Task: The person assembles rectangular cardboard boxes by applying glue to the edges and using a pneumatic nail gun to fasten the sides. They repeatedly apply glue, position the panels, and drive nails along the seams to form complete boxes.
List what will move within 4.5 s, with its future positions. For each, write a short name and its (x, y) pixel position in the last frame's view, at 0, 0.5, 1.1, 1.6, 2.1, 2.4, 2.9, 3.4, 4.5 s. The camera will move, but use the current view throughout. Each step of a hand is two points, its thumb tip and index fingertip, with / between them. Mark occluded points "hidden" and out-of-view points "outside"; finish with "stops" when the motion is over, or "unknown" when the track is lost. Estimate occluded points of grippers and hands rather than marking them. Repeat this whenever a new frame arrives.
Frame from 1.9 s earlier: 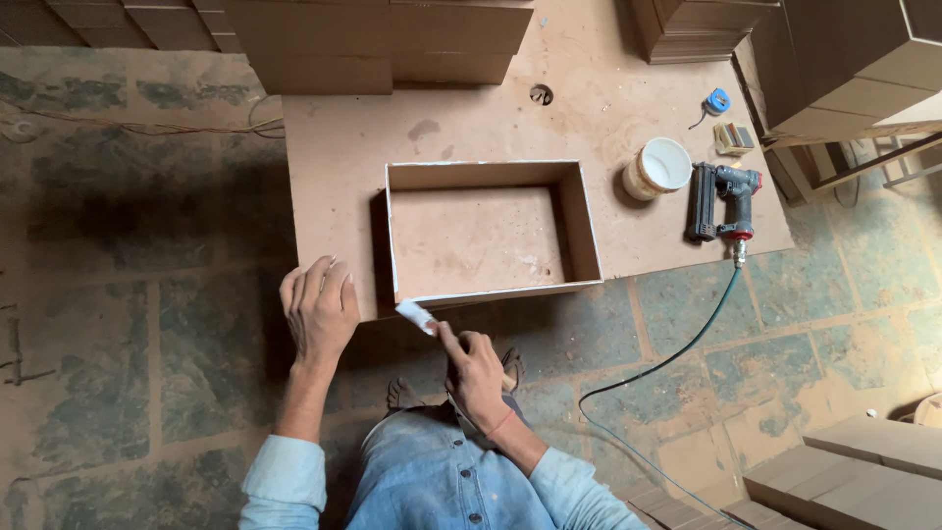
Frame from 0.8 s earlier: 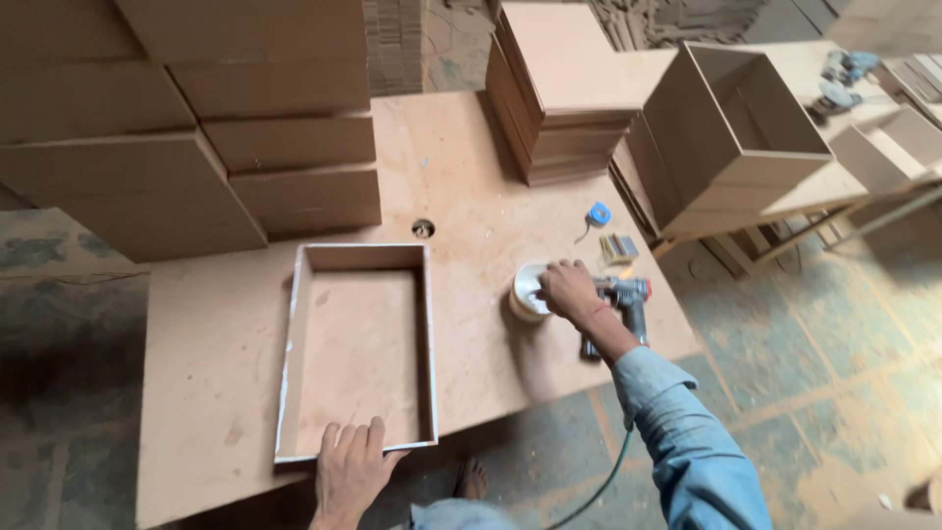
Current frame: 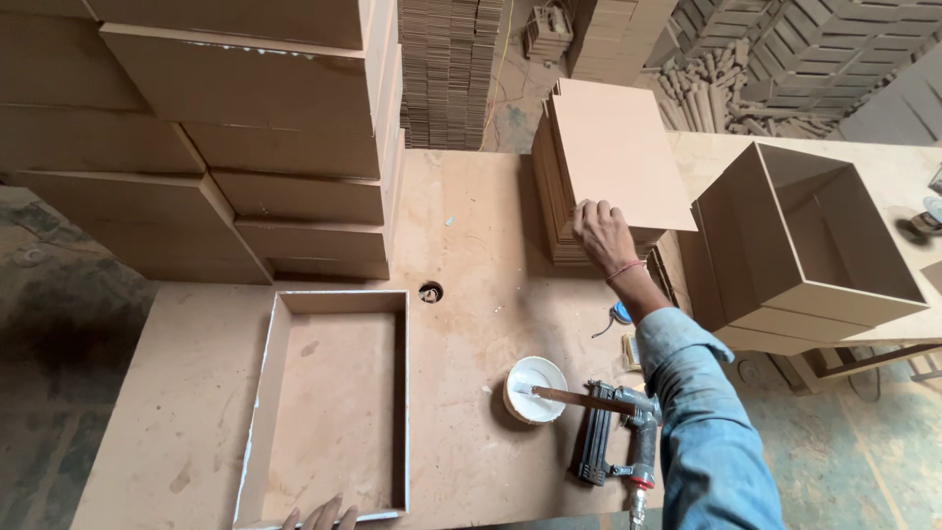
shallow rectangular box frame: (330, 408) (335, 405) (335, 405) (335, 405) (335, 405) (335, 405) (341, 406) (344, 405) (311, 396)
flat rectangular board panel: (618, 155) (530, 266) (278, 419) (316, 408) (316, 408) (318, 407) (323, 402) (330, 404) (271, 405)
black and red pneumatic nail gun: (621, 431) (621, 431) (621, 431) (621, 431) (621, 431) (621, 431) (621, 431) (628, 420) outside
left hand: (365, 508)/(352, 496) (366, 506)/(334, 442) (269, 527)/(233, 459) (296, 504)/(265, 449) (297, 505)/(274, 462) (294, 505)/(278, 464) (296, 507)/(279, 466) (298, 512)/(282, 471) (288, 503)/(272, 464)
right hand: (590, 219)/(592, 206) (630, 375)/(639, 350) (390, 507)/(417, 459) (408, 484)/(429, 442) (406, 489)/(424, 448) (419, 493)/(422, 470) (452, 495)/(450, 471) (633, 431)/(650, 437) outside

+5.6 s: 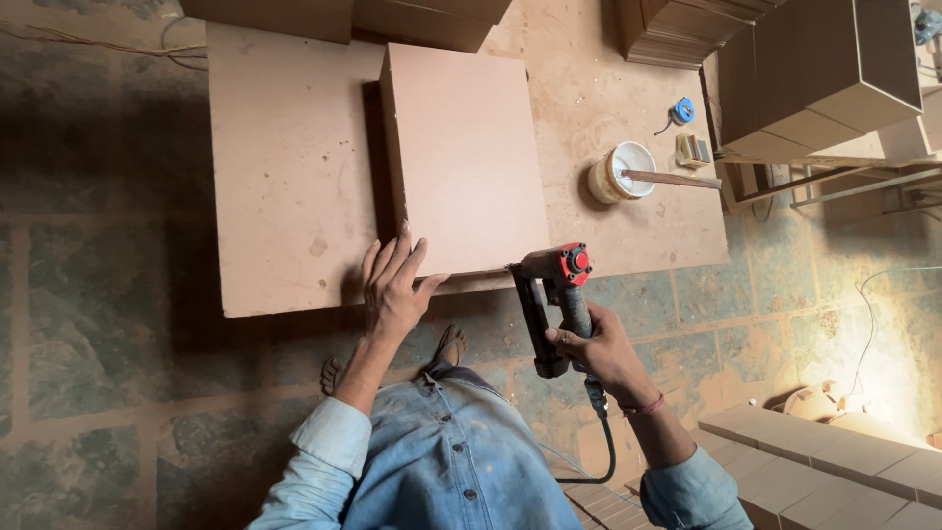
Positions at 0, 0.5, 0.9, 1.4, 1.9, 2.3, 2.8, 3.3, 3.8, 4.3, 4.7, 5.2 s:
shallow rectangular box frame: (459, 169) (470, 170) (476, 170) (477, 168) (455, 176) (478, 200) (499, 208) (501, 211) (503, 212) stops
flat rectangular board panel: (468, 159) (476, 161) (483, 160) (487, 161) (462, 168) (482, 192) (504, 199) (506, 202) (508, 203) stops
black and red pneumatic nail gun: (556, 300) (507, 304) (492, 303) (489, 316) (550, 308) (642, 257) (666, 298) (665, 303) (642, 306) (610, 302) (555, 306) (542, 308)
left hand: (443, 277)/(422, 242) (430, 275)/(428, 248) (421, 290)/(438, 251) (420, 264)/(439, 243) (416, 91)/(415, 46) (405, 247)/(377, 204) (433, 271)/(415, 247) (431, 269)/(416, 250) (432, 269)/(419, 250) (426, 270)/(420, 251) (425, 274)/(425, 255) (423, 275)/(427, 258)
right hand: (550, 332)/(555, 324) (508, 337)/(512, 322) (496, 337)/(501, 319) (494, 353)/(495, 329) (530, 329)/(540, 334) (605, 279)/(612, 286) (638, 328)/(647, 330) (639, 331)/(638, 318) (617, 336)/(619, 332) (590, 335)/(596, 331) (546, 344)/(542, 316) (536, 342)/(538, 323)

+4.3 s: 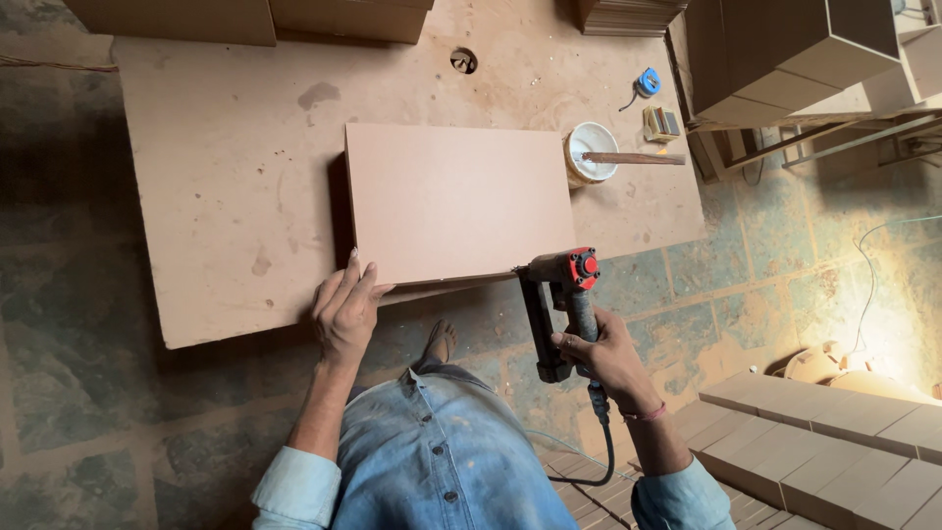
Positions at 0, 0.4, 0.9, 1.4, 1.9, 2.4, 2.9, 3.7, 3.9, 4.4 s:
shallow rectangular box frame: (456, 211) (463, 213) (461, 211) (459, 209) (461, 210) (460, 199) (408, 202) (404, 192) stops
flat rectangular board panel: (461, 202) (467, 205) (466, 204) (466, 205) (470, 206) (466, 195) (412, 192) (407, 184) stops
black and red pneumatic nail gun: (562, 305) (508, 314) (502, 316) (458, 318) (448, 317) (516, 313) (570, 256) (569, 294) (567, 295) (534, 313)
left hand: (382, 284)/(371, 265) (382, 287)/(378, 269) (380, 288)/(381, 270) (381, 286)/(385, 268) (380, 286)/(387, 267) (389, 146)/(388, 116) (417, 321)/(381, 295) (419, 312)/(399, 291) (419, 313)/(399, 292) (408, 314)/(390, 294)
right hand: (554, 336)/(561, 331) (505, 351)/(502, 321) (495, 350)/(498, 329) (453, 356)/(455, 332) (445, 354)/(448, 337) (502, 327)/(511, 326) (559, 282)/(558, 266) (568, 326)/(564, 305) (566, 326)/(561, 300) (537, 349)/(530, 324)

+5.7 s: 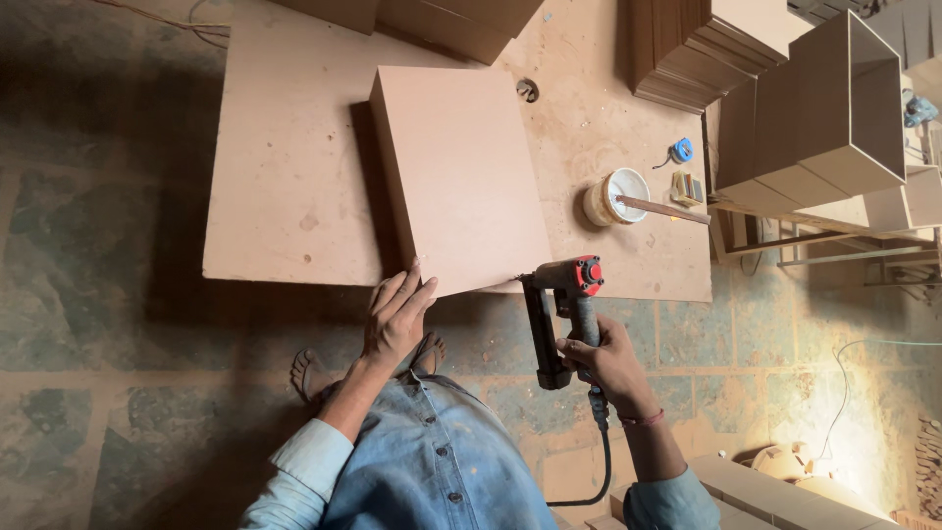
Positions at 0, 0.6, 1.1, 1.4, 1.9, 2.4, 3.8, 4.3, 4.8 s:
shallow rectangular box frame: (461, 181) (463, 179) (465, 181) (457, 179) (459, 174) (433, 216) (444, 208) (456, 202) (454, 205)
flat rectangular board panel: (467, 175) (470, 174) (472, 176) (462, 174) (463, 168) (436, 211) (448, 202) (462, 200) (461, 202)
black and red pneumatic nail gun: (565, 314) (523, 320) (509, 325) (532, 331) (555, 303) (587, 328) (534, 315) (494, 312) (482, 312)
left hand: (431, 298)/(431, 278) (414, 310)/(431, 283) (410, 317)/(436, 282) (412, 224)/(418, 196) (397, 141)/(386, 104) (485, 287)/(490, 265) (430, 275)/(442, 263) (380, 264)/(389, 252) (380, 269)/(380, 251)
right hand: (561, 342)/(560, 328) (523, 357)/(522, 335) (509, 362)/(506, 334) (525, 359)/(537, 358) (549, 318)/(559, 323) (581, 353)/(585, 350) (523, 345)/(535, 347) (484, 342)/(496, 341) (468, 341)/(482, 338)

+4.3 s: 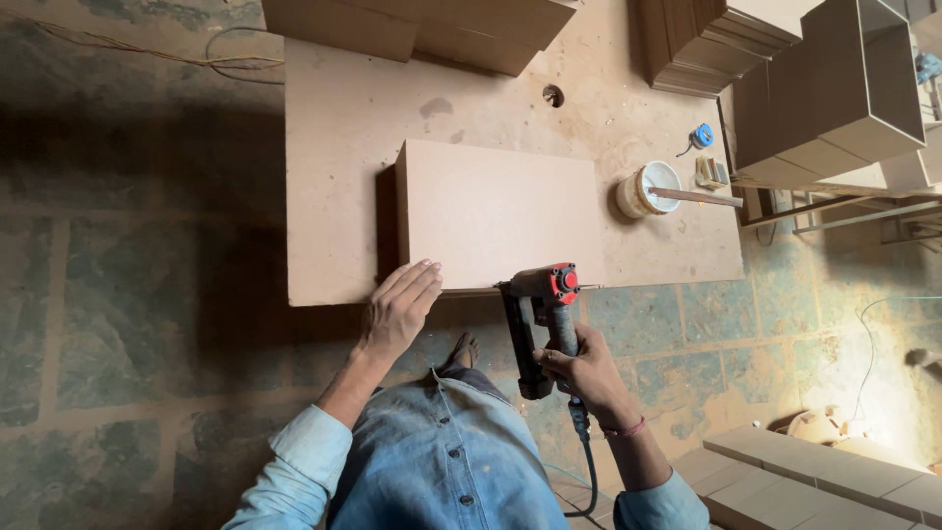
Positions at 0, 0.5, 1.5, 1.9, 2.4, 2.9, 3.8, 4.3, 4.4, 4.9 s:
shallow rectangular box frame: (496, 221) (493, 223) (494, 220) (498, 222) (503, 229) (535, 216) (484, 225) (522, 199) (518, 209) (501, 206)
flat rectangular board panel: (502, 218) (500, 220) (502, 218) (500, 217) (503, 227) (535, 213) (484, 224) (517, 210) (511, 212) (494, 213)
black and red pneumatic nail gun: (543, 322) (532, 324) (516, 325) (654, 310) (683, 250) (681, 228) stops
left hand: (430, 287)/(437, 275) (429, 292)/(428, 274) (415, 285)/(421, 271) (454, 296)/(429, 267) (607, 285)/(578, 232) (601, 263)/(595, 217) (453, 214)/(406, 189) (355, 238)/(384, 208) (398, 239)/(409, 212) (408, 250)/(393, 217)
right hand: (537, 353)/(549, 350) (523, 353)/(534, 349) (510, 354)/(514, 347) (657, 319)/(653, 317) (695, 254)/(691, 255) (599, 229)/(594, 214) (625, 186)/(602, 200) (650, 240)/(614, 219) (630, 248)/(598, 229) (680, 196)/(678, 189)

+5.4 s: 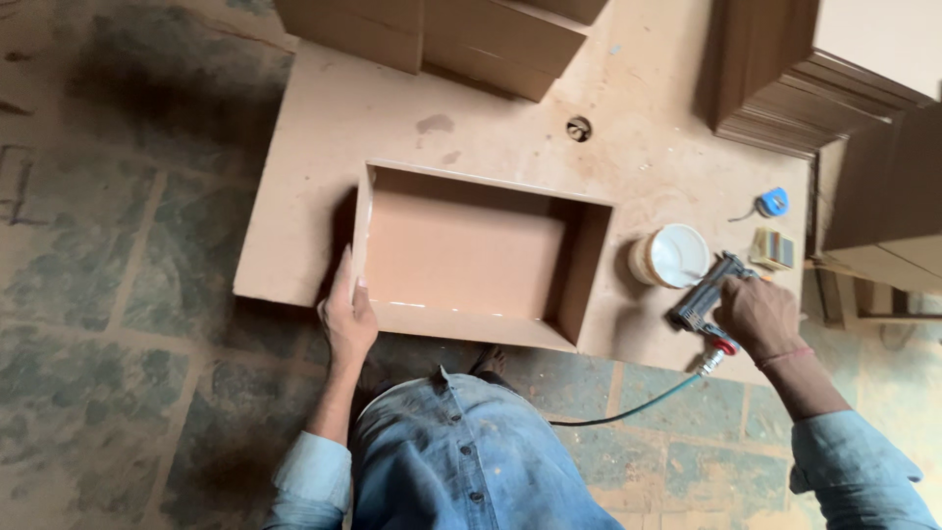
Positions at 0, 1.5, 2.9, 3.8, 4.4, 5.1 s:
shallow rectangular box frame: (477, 256) (439, 270) (434, 264) (436, 250) (448, 230) (406, 257)
flat rectangular board panel: (465, 250) (437, 281) (423, 271) (422, 259) (437, 241) (394, 265)
wooden-handled glue brush: (724, 289) (605, 283) (524, 347) (443, 398) (425, 381) (466, 375)
left hand: (360, 281)/(349, 246) (330, 252)/(326, 214) (326, 312)/(345, 254) (388, 302)/(378, 290) (382, 286)/(383, 253) (338, 273)/(336, 258)
right hand: (728, 301)/(735, 296) (622, 302)/(607, 280) (530, 373)/(528, 336) (457, 410)/(448, 375) (432, 406)/(423, 368) (465, 390)/(463, 351)

